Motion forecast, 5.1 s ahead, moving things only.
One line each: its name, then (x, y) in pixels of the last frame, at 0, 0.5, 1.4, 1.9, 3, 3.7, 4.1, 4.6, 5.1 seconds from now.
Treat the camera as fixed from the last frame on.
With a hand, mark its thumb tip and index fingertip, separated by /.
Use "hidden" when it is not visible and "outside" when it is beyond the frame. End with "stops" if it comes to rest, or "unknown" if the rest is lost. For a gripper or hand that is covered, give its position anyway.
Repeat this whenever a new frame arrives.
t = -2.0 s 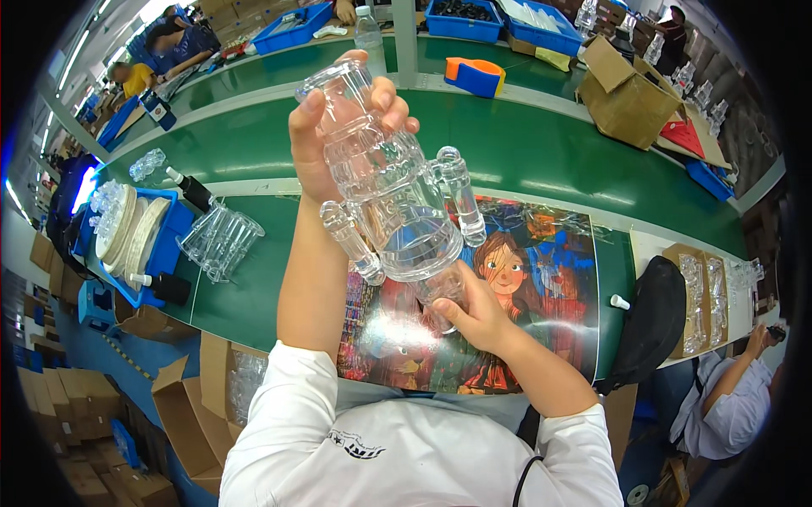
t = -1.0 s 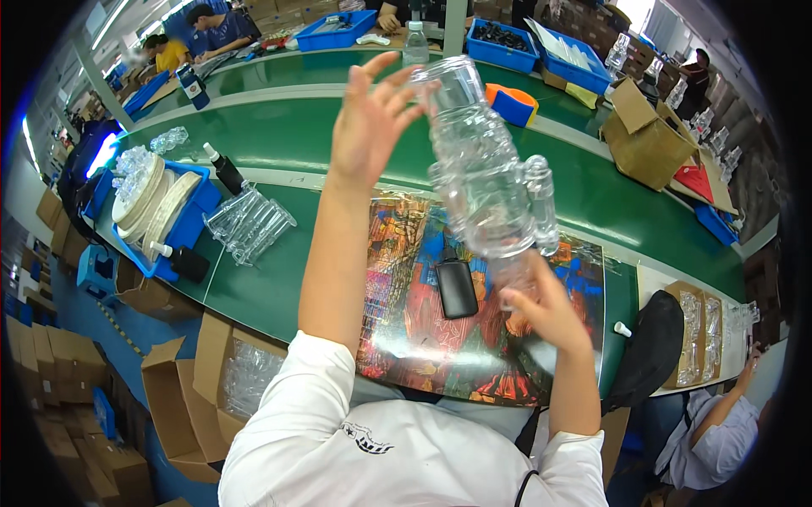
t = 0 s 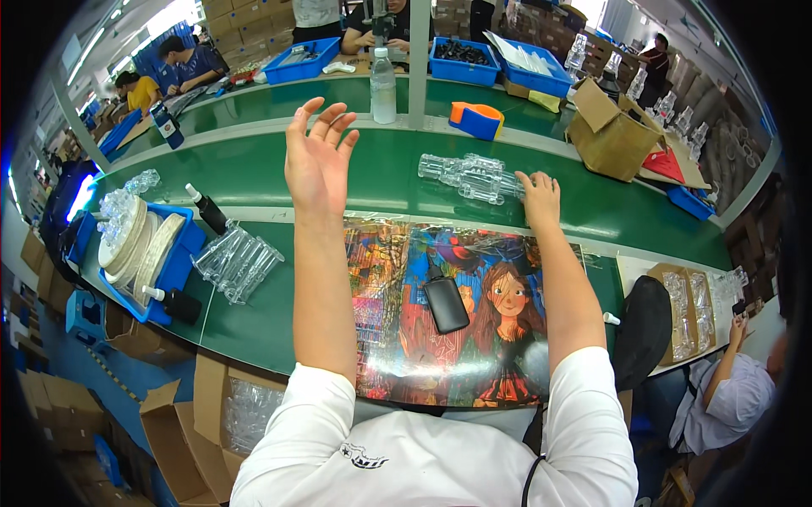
assembled clear plastic nutcracker figure: (477, 177) (443, 197) stops
black glue bottle with pointed nozzle: (445, 303) (444, 303) (467, 267) (505, 246) (539, 269) (530, 279) stops
clear plastic legs piece with round rim: hidden hidden (244, 264) (338, 215) (426, 259) stops
left hand: (299, 112)/(321, 102) (390, 126)/(402, 127) (271, 277)/(253, 251) (347, 238)/(325, 206) (432, 286)/(427, 235) stops
right hand: (532, 195)/(521, 173) (449, 294)/(460, 262) (477, 269)/(465, 246) (518, 247)/(504, 240) (541, 264)/(545, 241) (517, 281)/(537, 256) stops

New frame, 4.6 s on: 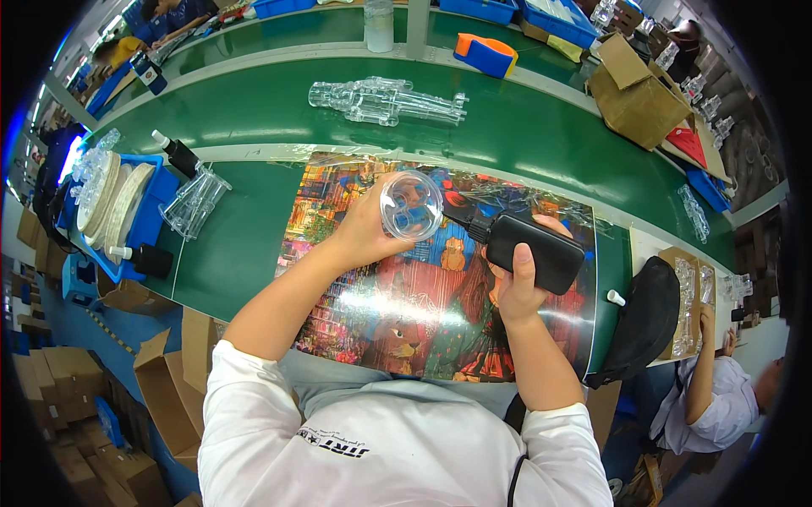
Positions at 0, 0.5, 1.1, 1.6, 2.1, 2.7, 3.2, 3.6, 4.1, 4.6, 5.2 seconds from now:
clear plastic legs piece with round rim: (411, 207) (409, 203) (411, 198) (414, 194) (413, 193) (410, 196) (413, 195) (415, 195) (420, 191) (423, 187) (416, 193)
left hand: (418, 236)/(412, 178) (416, 232)/(411, 173) (410, 230)/(409, 167) (414, 224)/(405, 163) (413, 226)/(403, 163) (415, 225)/(404, 170) (416, 222)/(410, 170) (415, 221)/(410, 171) (402, 219)/(410, 163) (409, 217)/(408, 157) (408, 221)/(401, 163)

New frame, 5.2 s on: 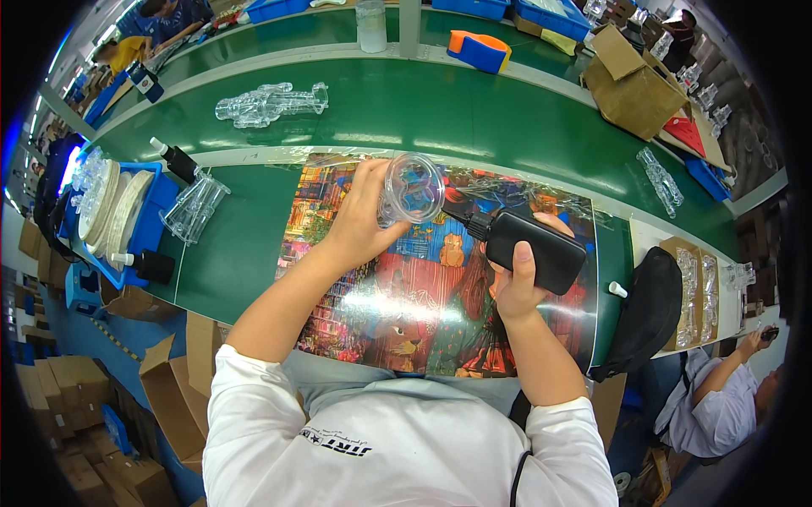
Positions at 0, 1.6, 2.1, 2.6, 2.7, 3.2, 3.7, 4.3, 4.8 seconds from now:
black glue bottle with pointed nozzle: (533, 248) (532, 249) (531, 249) (529, 250) (529, 250) (528, 252) (524, 253) (513, 254) (432, 241)
clear plastic legs piece with round rim: (412, 190) (406, 193) (404, 197) (405, 194) (407, 194) (408, 193) (408, 192) (379, 174) (349, 153)
left hand: (405, 218)/(396, 161) (406, 218)/(387, 165) (412, 218)/(385, 170) (411, 219)/(389, 171) (410, 219)/(390, 171) (408, 218)/(389, 172) (409, 217)/(389, 173) (397, 194)/(368, 158) (358, 154)/(341, 130)
right hand: (515, 243)/(544, 215) (515, 244)/(541, 214) (515, 245)/(540, 215) (514, 245)/(540, 216) (514, 245)/(539, 216) (511, 248)/(538, 217) (509, 252)/(537, 218) (481, 270)/(512, 219) (443, 256)/(424, 225)

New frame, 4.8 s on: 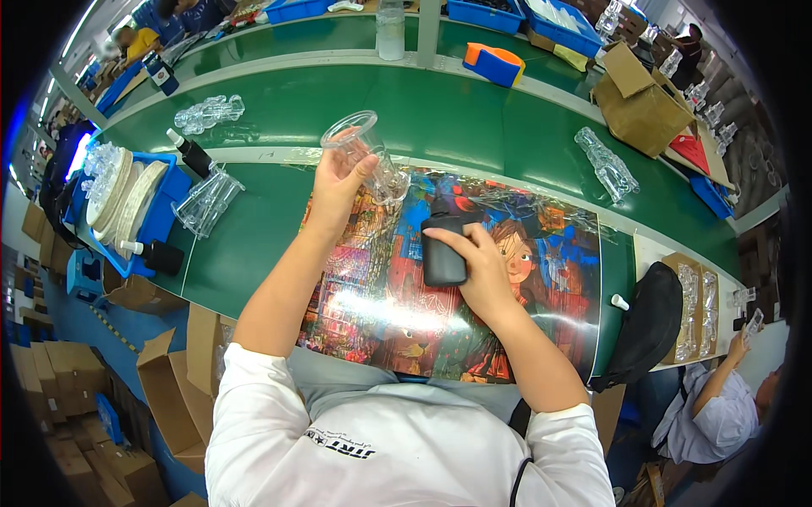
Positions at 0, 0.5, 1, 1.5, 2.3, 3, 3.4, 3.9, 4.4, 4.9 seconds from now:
clear plastic legs piece with round rim: (367, 157) (406, 189) (577, 199) (617, 176) (483, 208) (412, 294) (405, 299) (405, 302) (407, 300) (413, 300)
clear plastic nutcracker head and torso: (609, 167) (609, 167) (609, 167) (585, 155) (428, 147) (326, 190) (342, 200) (343, 202) (347, 202) (353, 204)
left hand: (376, 159)/(360, 134) (400, 195)/(396, 155) (392, 180)/(413, 166) (396, 178)/(414, 172) (361, 151)/(397, 157) (275, 130)/(318, 119) (292, 134)/(347, 122) (294, 137)/(348, 124) (297, 137)/(347, 127) (301, 138)/(351, 127)
right hand: (454, 263)/(437, 231) (449, 249)/(455, 210) (563, 197)/(560, 180) (612, 161)/(608, 161) (458, 235)/(459, 193) (404, 309)/(395, 275) (399, 300)/(395, 284) (398, 300)/(394, 284) (402, 298)/(397, 284) (408, 298)/(401, 284)

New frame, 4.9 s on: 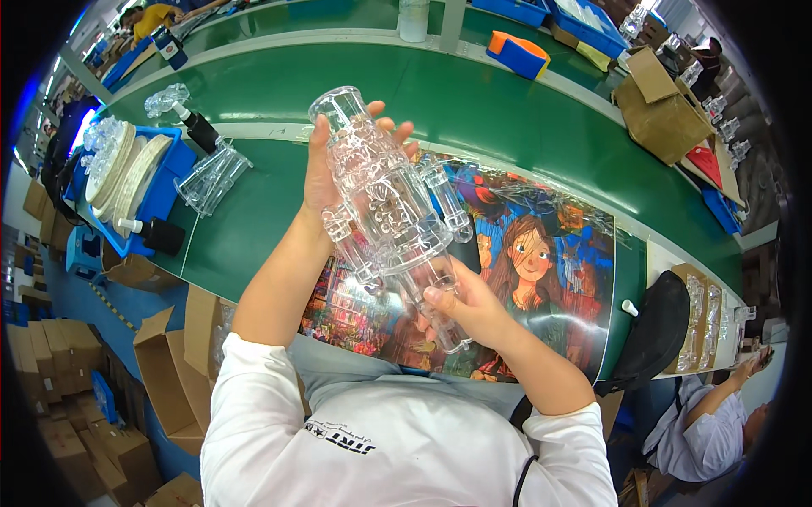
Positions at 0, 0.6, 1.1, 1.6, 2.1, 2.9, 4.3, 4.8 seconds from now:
clear plastic legs piece with round rim: (431, 293) (432, 301) (430, 299) (433, 304) (429, 306) (526, 182) (499, 109) (499, 109)
clear plastic nutcracker head and torso: (381, 189) (380, 197) (375, 200) (380, 200) (376, 202) (508, 103) (445, 92) (445, 92)
left hand: (321, 113)/(376, 105) (341, 132)/(371, 107) (336, 128)/(372, 111) (336, 124)/(375, 107) (328, 128)/(373, 110) (342, 120)/(363, 118) (182, 229)/(206, 189) (231, 340)/(232, 343)
right hand: (427, 291)/(418, 276) (423, 300)/(413, 281) (420, 291)/(408, 274) (416, 306)/(412, 286) (415, 305)/(410, 282) (518, 212)/(533, 163) (478, 230)/(475, 211) (501, 216)/(500, 200)

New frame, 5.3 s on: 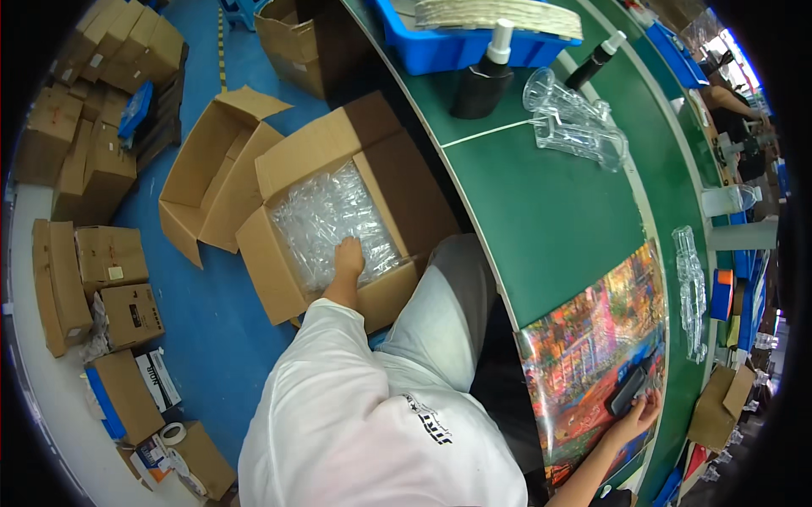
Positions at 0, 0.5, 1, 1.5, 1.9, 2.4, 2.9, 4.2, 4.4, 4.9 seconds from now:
bunch of plastic-bagged clear parts: hidden hidden (346, 221) (331, 216) (306, 194) (598, 266) (597, 274) (592, 272) (590, 264) (584, 261)
left hand: (363, 258)/(355, 239) (351, 218)/(340, 225) (366, 224)/(355, 226) (355, 220)/(348, 217) (282, 213)/(283, 208) (552, 247)/(557, 235) (581, 279)/(592, 254) (570, 185)/(570, 180) (571, 197)/(569, 196) (560, 191)/(551, 197)
right hand: (645, 397)/(655, 389) (645, 406)/(654, 399) (645, 407)/(654, 400) (642, 398)/(651, 390) (648, 399)/(657, 392) (592, 330)/(640, 279) (605, 301)/(625, 275) (605, 301)/(631, 280) (604, 300)/(625, 281) (610, 302)/(618, 294)

